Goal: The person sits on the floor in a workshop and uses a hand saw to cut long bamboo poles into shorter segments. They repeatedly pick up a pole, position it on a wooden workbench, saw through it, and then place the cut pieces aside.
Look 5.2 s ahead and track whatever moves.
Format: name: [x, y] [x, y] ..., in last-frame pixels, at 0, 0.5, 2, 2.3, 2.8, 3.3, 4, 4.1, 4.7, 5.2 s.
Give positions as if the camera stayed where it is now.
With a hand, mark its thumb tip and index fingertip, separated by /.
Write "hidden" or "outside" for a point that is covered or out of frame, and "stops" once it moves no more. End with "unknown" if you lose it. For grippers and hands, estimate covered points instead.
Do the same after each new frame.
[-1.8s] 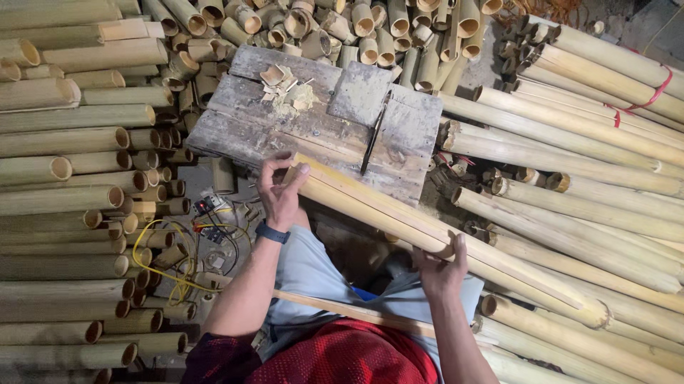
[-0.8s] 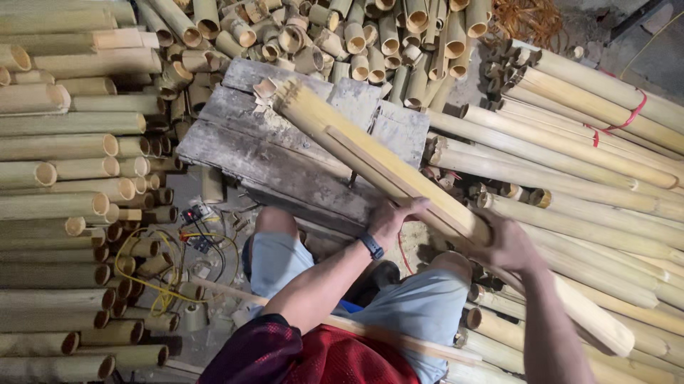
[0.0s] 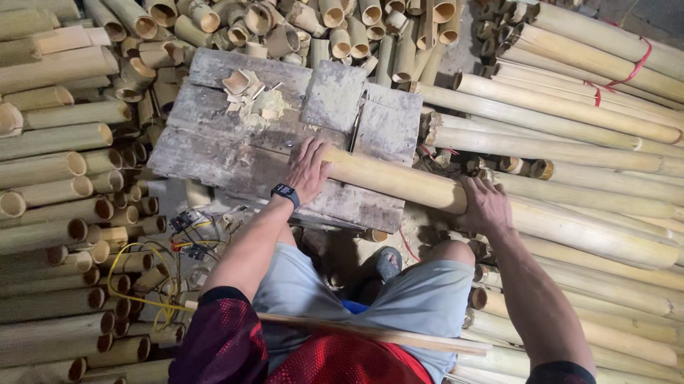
yellowish bamboo pole: [486, 205] [487, 190] [488, 181] [489, 180] [502, 198] [485, 247] [418, 153] [360, 104] outside hidden
thin bamboo measuring strip: hidden hidden hidden hidden hidden [482, 232] [409, 164] [411, 162] [267, 215] [438, 283]
short bamboo offcut: hidden hidden hidden hidden [324, 164] [306, 137] hidden hidden hidden hidden
left hand: [330, 167]/[327, 143] [332, 154]/[330, 137] [337, 118]/[328, 129] [339, 144]/[332, 141] [335, 150]/[324, 150] [321, 156]/[314, 149] [267, 251]/[233, 200] [234, 257]/[195, 217] [54, 266]/[40, 289] [291, 203]/[281, 187]
right hand: [453, 218]/[462, 182] [461, 208]/[462, 171] [449, 199]/[474, 159] [449, 202]/[471, 166] [450, 207]/[462, 177] [424, 267]/[443, 230] [351, 214]/[386, 167] [329, 193]/[364, 163] [218, 237]/[238, 220] [382, 190]/[394, 189]

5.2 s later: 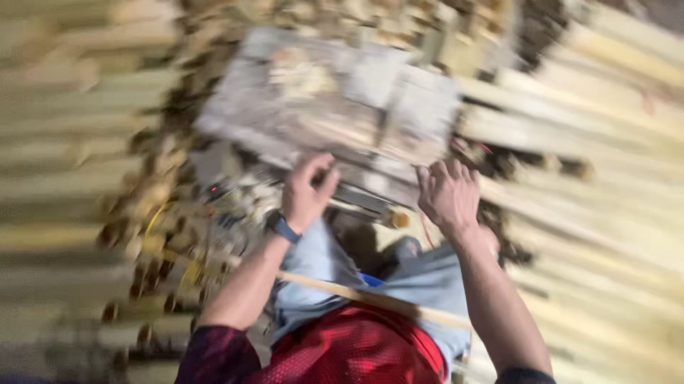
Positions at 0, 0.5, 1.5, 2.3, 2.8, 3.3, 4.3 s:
thin bamboo measuring strip: [465, 272] [580, 343] outside [622, 307] [544, 294] [536, 211] [541, 181]
flat wooden slat: [363, 298] [384, 334] stops
long pale green bamboo pole: hidden outside outside [485, 236] [434, 212] [393, 176] [396, 156]
left hand: [335, 172]/[329, 156] [379, 341]/[372, 334] [380, 317]/[388, 295] [368, 141]/[357, 134] [310, 117]/[282, 66] [350, 178]/[355, 145] [362, 120]/[350, 127]
right hand: [421, 172]/[432, 174] [537, 279]/[539, 290] [519, 367]/[521, 354] [540, 288]/[570, 261] [510, 294]/[537, 270] [473, 219]/[493, 192] [464, 197]/[497, 169]

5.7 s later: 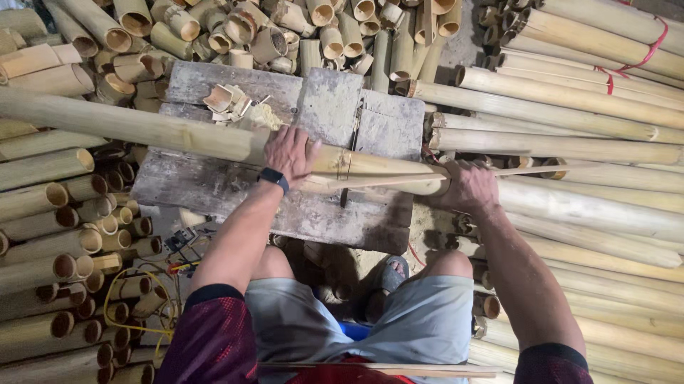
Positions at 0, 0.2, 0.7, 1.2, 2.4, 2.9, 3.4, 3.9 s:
thin bamboo measuring strip: [449, 176] [452, 174] [471, 165] [483, 248] [561, 315] [371, 272] [348, 258] hidden
long pale green bamboo pole: [342, 165] [342, 161] [341, 159] [176, 133] [327, 269] [353, 263] [339, 262] [454, 266]
left hand: [317, 143]/[305, 140] [316, 128]/[305, 134] [312, 124]/[304, 142] [238, 201]/[254, 153] [332, 301]/[328, 257] [138, 233]/[132, 225] [153, 250]/[142, 240] [306, 243]/[276, 207]
right hand: [418, 203]/[441, 167] [417, 202]/[441, 161] [428, 182]/[461, 156] [465, 264]/[477, 223] [496, 295]/[525, 272] [289, 270]/[280, 248] [306, 295]/[309, 252] [447, 280]/[451, 250]

